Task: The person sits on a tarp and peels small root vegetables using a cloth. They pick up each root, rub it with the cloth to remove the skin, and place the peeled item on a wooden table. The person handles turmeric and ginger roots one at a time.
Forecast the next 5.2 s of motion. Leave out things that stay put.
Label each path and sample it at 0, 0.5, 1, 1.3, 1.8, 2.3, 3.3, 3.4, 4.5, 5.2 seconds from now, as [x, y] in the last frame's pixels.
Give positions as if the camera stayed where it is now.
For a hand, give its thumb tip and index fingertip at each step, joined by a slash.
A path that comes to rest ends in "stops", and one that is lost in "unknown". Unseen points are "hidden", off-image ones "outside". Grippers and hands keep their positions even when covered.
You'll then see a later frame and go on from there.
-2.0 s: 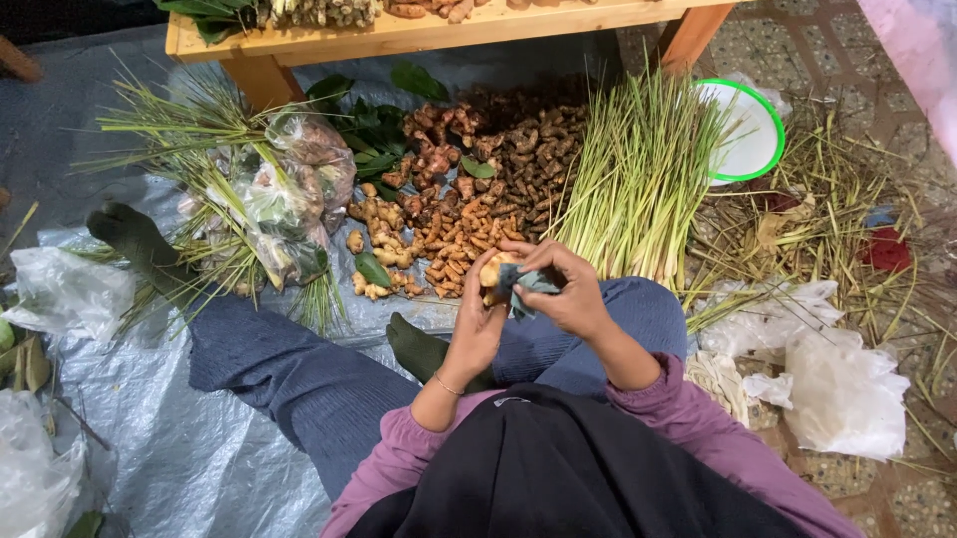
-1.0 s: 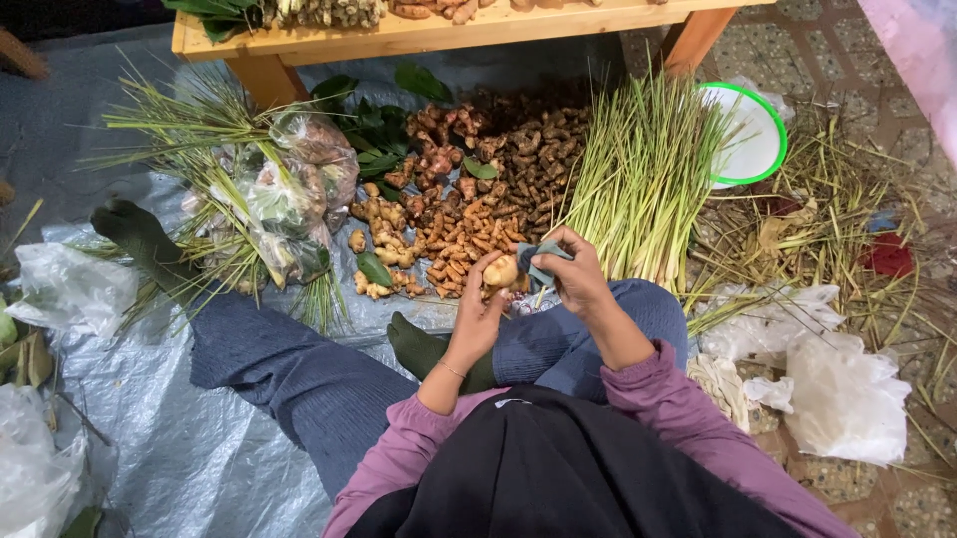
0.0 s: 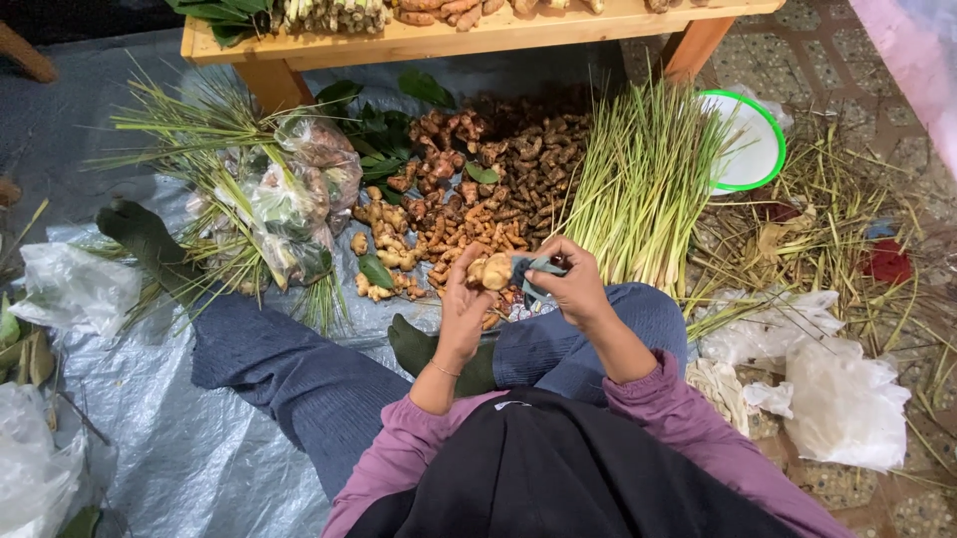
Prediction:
blue-grey cloth: [531, 273] [524, 281] [522, 290] [530, 280] [517, 285] [537, 278] [534, 263] [529, 267] [539, 254] [550, 246]
large knobby ginger root: [492, 272] [486, 262] [486, 261] [483, 261] [478, 258] [485, 262] [486, 268] [484, 265] [497, 273] [503, 276]
left hand: [495, 294]/[477, 245] [490, 279]/[469, 252] [485, 272]/[469, 249] [482, 273]/[464, 249] [484, 271]/[466, 248] [480, 270]/[472, 248] [491, 275]/[474, 248] [491, 277]/[475, 250] [511, 293]/[484, 254] [520, 296]/[501, 254]
right hand: [520, 278]/[535, 262] [507, 290]/[519, 278] [509, 295]/[523, 284] [516, 286]/[531, 277] [505, 284]/[524, 278] [521, 279]/[539, 267] [529, 261]/[545, 259] [516, 270]/[534, 265] [526, 250]/[538, 239] [531, 238]/[549, 232]

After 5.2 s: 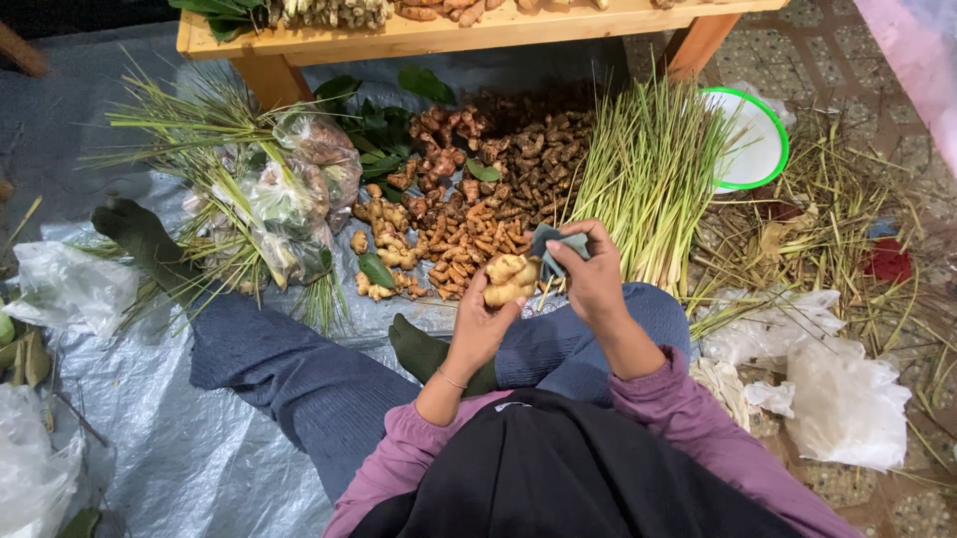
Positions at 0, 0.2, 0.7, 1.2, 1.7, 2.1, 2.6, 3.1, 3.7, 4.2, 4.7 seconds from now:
blue-grey cloth: [556, 248] [530, 285] [547, 258] [563, 253] [545, 271] [556, 259] [567, 257] [537, 261] [548, 258] [548, 253] [537, 236]
large knobby ginger root: [508, 278] [502, 280] [511, 286] [510, 281] [515, 284] [512, 259] [516, 261] [513, 286] [508, 263] [504, 195] outside
left hand: [525, 298]/[506, 255] [522, 295]/[509, 260] [528, 306]/[508, 267] [522, 301]/[502, 265] [516, 293]/[514, 273] [512, 287]/[519, 271] [517, 286]/[487, 247] [524, 301]/[515, 260] [510, 283]/[490, 245] [512, 217]/[488, 183] outside
right hand: [537, 240]/[555, 234] [499, 294]/[512, 280] [541, 248]/[558, 236] [546, 233]/[531, 237] [525, 251]/[513, 249] [530, 245]/[529, 233] [567, 235]/[548, 229] [518, 242]/[513, 253] [517, 245]/[509, 236] [536, 233]/[535, 204] [530, 235]/[521, 215]

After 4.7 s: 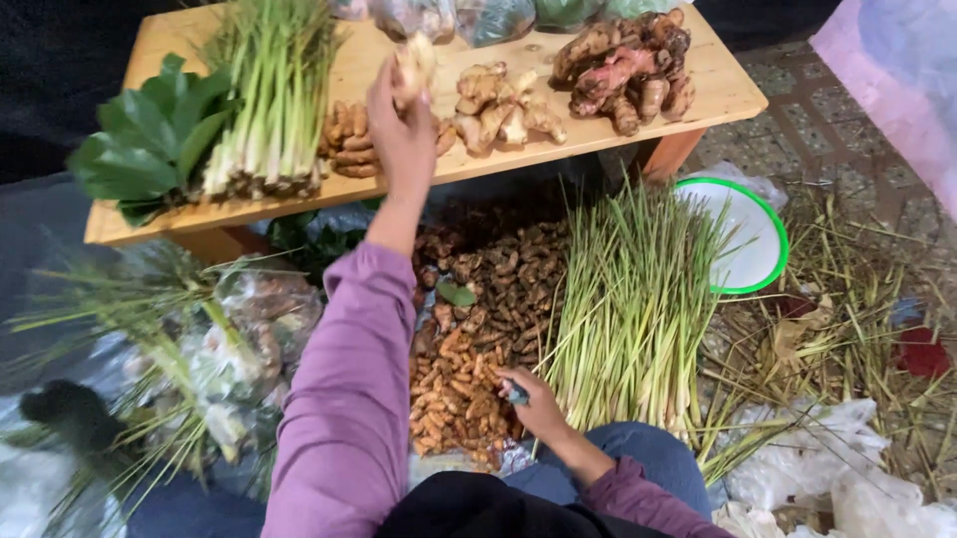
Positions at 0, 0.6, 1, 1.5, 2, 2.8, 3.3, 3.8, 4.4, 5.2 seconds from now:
blue-grey cloth: [516, 393] [517, 404] [516, 403] [513, 395] [499, 428] [496, 422] [508, 398] [462, 461] [491, 480] [526, 480]
large knobby ginger root: [414, 67] [466, 87] [462, 93] [458, 116] hidden hidden hidden hidden hidden hidden
small ginger root: [320, 400] [320, 400] [320, 400] [320, 400] [320, 400] [323, 385] [383, 389] [440, 437] [463, 471] [472, 510]
left hand: [421, 95]/[391, 56] [439, 101]/[458, 68] [430, 123]/[448, 75] [432, 320]/[439, 305] [390, 458]/[393, 444] [337, 394]/[325, 379] [379, 405]/[371, 380] [452, 466]/[431, 425] [471, 498]/[448, 449] outside/[458, 481]
right hand: [508, 391]/[494, 371] [504, 404]/[491, 388] [504, 401]/[491, 390] [496, 396]/[496, 383] [481, 428]/[480, 408] [481, 422]/[484, 412] [498, 391]/[495, 386] [445, 448]/[428, 436] [464, 473]/[469, 466] [483, 491]/[489, 453]

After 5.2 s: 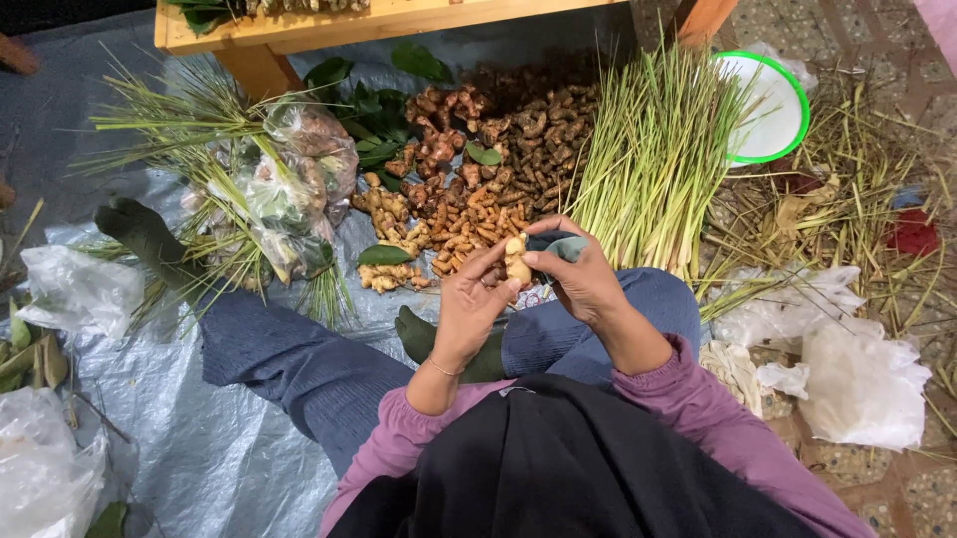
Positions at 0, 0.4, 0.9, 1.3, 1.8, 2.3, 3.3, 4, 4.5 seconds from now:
blue-grey cloth: [559, 248] [560, 250] [560, 252] [560, 253] [556, 249] [547, 265] [558, 243] [527, 273] [549, 257]
small ginger root: [516, 259] [522, 261] [525, 263] [524, 265] [509, 260] [506, 263] [508, 264] [490, 263] [501, 267]
left hand: [521, 283]/[506, 236] [528, 285]/[510, 239] [533, 288]/[514, 243] [534, 286]/[514, 242] [525, 277]/[495, 232] [520, 273]/[496, 237] [521, 274]/[500, 244] [515, 269]/[484, 240] [517, 277]/[490, 266]
right hand: [523, 253]/[529, 229] [520, 259]/[532, 230] [517, 265]/[529, 233] [534, 238]/[529, 233] [530, 247]/[526, 226] [518, 253]/[515, 233] [567, 215]/[533, 203] [506, 265]/[492, 249] [553, 230]/[521, 232]

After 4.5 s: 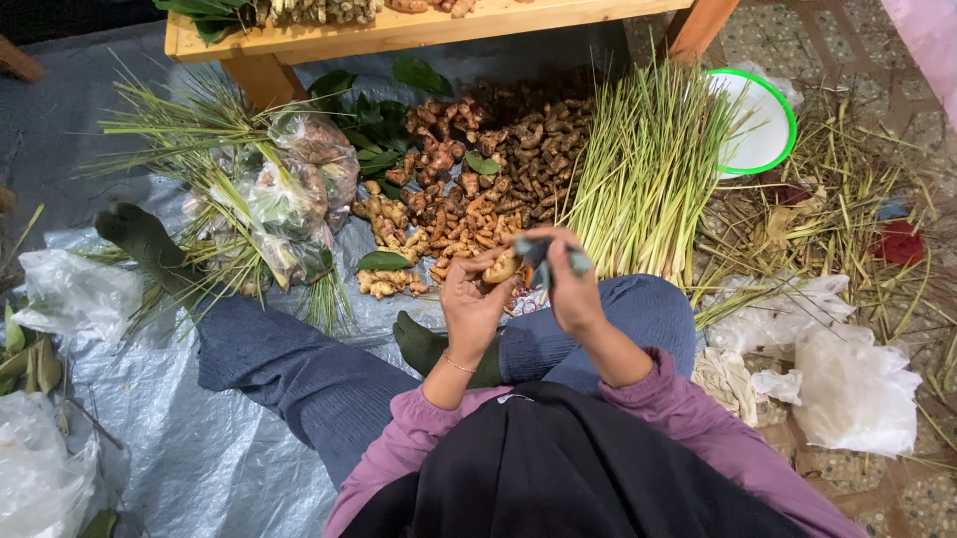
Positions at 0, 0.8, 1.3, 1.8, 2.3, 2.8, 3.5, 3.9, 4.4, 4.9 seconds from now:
blue-grey cloth: [547, 257] [542, 269] [541, 270] [543, 271] [561, 264] [545, 270] [563, 272] [549, 283] [547, 285] [561, 280]
right hand: [551, 230]/[521, 233] [517, 264]/[516, 253] [517, 268]/[518, 265] [527, 268]/[525, 270] [527, 256]/[531, 251] [530, 263]/[526, 262] [530, 266]/[535, 258] [521, 267]/[522, 263] [523, 271]/[521, 271] [530, 268]/[534, 268]

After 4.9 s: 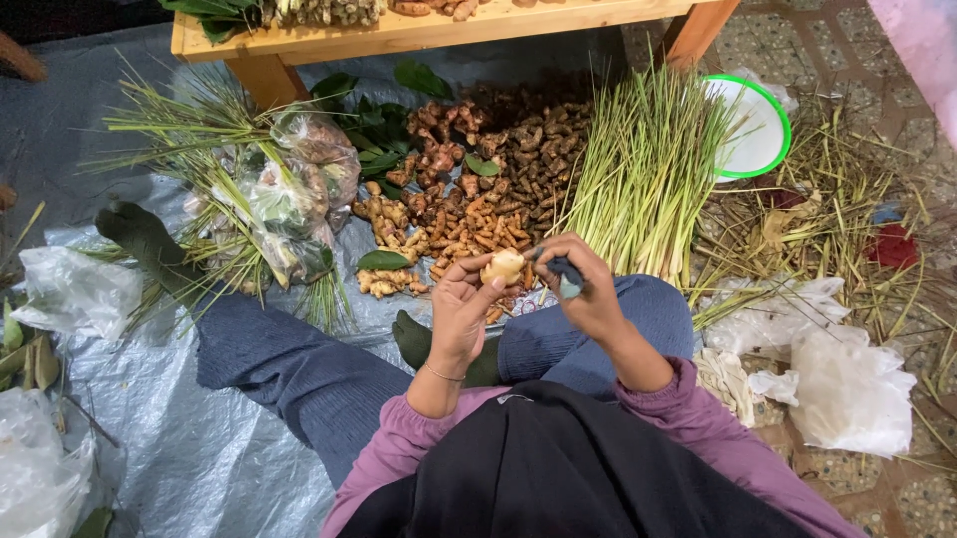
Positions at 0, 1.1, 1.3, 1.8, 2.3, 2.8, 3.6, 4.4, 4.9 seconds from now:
blue-grey cloth: [562, 276] [548, 255] [541, 266] [555, 281] [543, 286] [555, 267] [554, 253] [534, 290] [552, 265]
small ginger root: [502, 267] [509, 261] [512, 269] [503, 256] [503, 259] [506, 259] [516, 270] [502, 261] [522, 274]
left hand: [502, 281]/[492, 258] [510, 282]/[494, 245] [514, 285]/[500, 250] [499, 274]/[491, 242] [503, 276]/[491, 246] [496, 275]/[495, 246] [502, 273]/[515, 260] [520, 280]/[524, 252] [524, 285]/[521, 256]
right hand: [531, 264]/[535, 264] [553, 235]/[525, 223] [520, 254]/[510, 238] [525, 264]/[515, 255] [524, 265]/[521, 255] [534, 256]/[528, 258] [560, 223]/[512, 221] [514, 265]/[497, 229] [570, 252]/[513, 233]

